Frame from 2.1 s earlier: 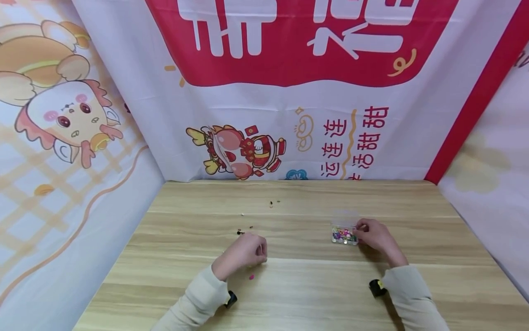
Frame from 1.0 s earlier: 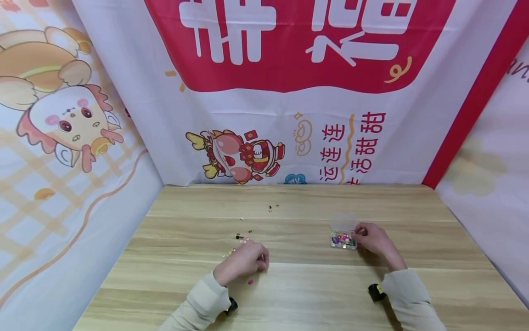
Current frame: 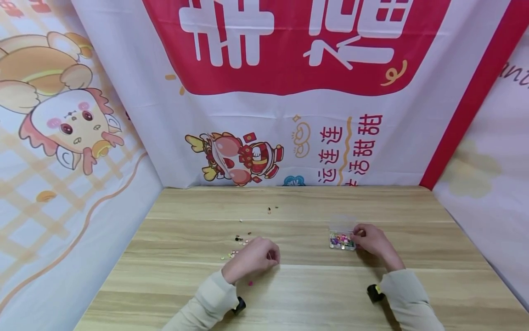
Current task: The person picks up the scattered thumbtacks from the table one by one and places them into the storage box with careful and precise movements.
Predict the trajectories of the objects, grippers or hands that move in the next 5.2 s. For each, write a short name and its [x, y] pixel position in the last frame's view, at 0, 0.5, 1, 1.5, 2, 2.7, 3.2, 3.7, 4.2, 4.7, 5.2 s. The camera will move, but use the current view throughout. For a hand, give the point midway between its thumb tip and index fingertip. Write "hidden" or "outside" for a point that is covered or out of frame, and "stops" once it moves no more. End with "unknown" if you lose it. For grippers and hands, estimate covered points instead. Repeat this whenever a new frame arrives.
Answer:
small thumbtack: [277, 263] [290, 256] [312, 246] [328, 241] [337, 238] hidden hidden hidden hidden hidden hidden
left hand: [273, 263] [287, 257] [308, 246] [324, 240] [333, 237] [335, 237] [328, 232] [289, 238] [259, 265] [250, 281] [251, 283]

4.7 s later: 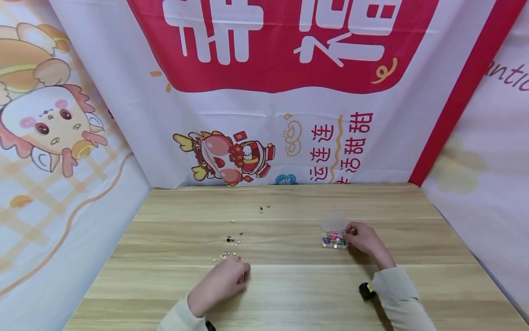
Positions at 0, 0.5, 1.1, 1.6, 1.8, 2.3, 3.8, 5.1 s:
bright pink thumbtack: hidden hidden [259, 282] [270, 287] [272, 287] [279, 280] [321, 237] hidden
left hand: [242, 283] [243, 285] [254, 282] [266, 286] [267, 285] [274, 280] [318, 238] [325, 235]

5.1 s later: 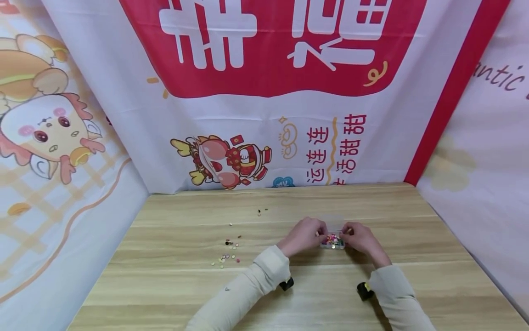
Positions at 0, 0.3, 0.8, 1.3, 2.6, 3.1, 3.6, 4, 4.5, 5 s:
pale metallic thumbtack: hidden hidden hidden [238, 276] [248, 276] [260, 279] [272, 278] [282, 270] [295, 263] [310, 249]
left hand: [322, 236] [310, 238] [283, 246] [254, 256] [247, 276] [258, 277] [269, 277] [279, 271] [292, 262] [307, 249]

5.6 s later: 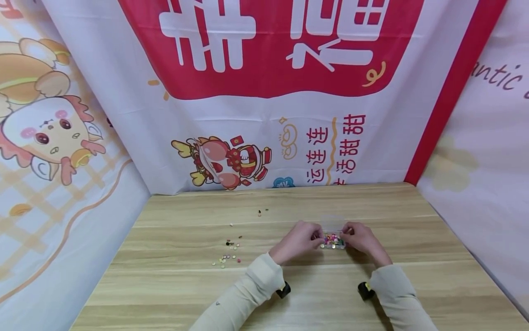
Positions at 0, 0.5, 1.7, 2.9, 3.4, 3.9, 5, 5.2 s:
coral red thumbtack: [239, 260] [239, 260] hidden hidden hidden [253, 259] [278, 256] [286, 254]
left hand: [319, 240] [323, 236] [285, 244] [235, 258] [238, 256] [251, 257] [276, 256] [283, 253]

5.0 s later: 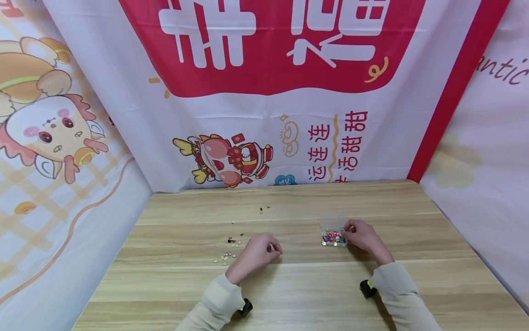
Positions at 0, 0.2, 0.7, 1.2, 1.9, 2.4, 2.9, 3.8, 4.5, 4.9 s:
coral red thumbtack: [279, 254] [287, 252] [304, 245] [318, 238] [329, 235] hidden hidden hidden hidden hidden
left hand: [277, 253] [285, 251] [301, 244] [314, 238] [325, 233] [317, 236] [285, 245] [232, 252] [230, 254] [238, 255]

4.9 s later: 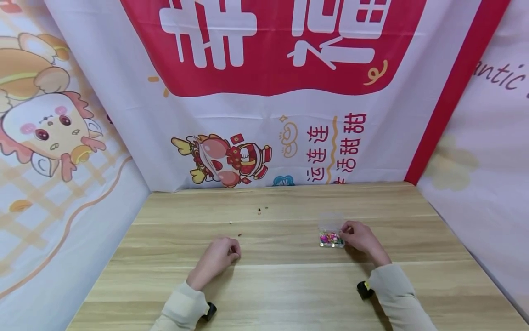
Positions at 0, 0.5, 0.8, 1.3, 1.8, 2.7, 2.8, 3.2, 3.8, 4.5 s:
pale thumbtack: [238, 256] [260, 249] [274, 245] [290, 241] [304, 238] [320, 236] [322, 236] [326, 234] hidden hidden
left hand: [236, 255] [257, 248] [271, 244] [288, 240] [301, 237] [317, 235] [318, 235] [321, 233] [316, 231] [272, 238]

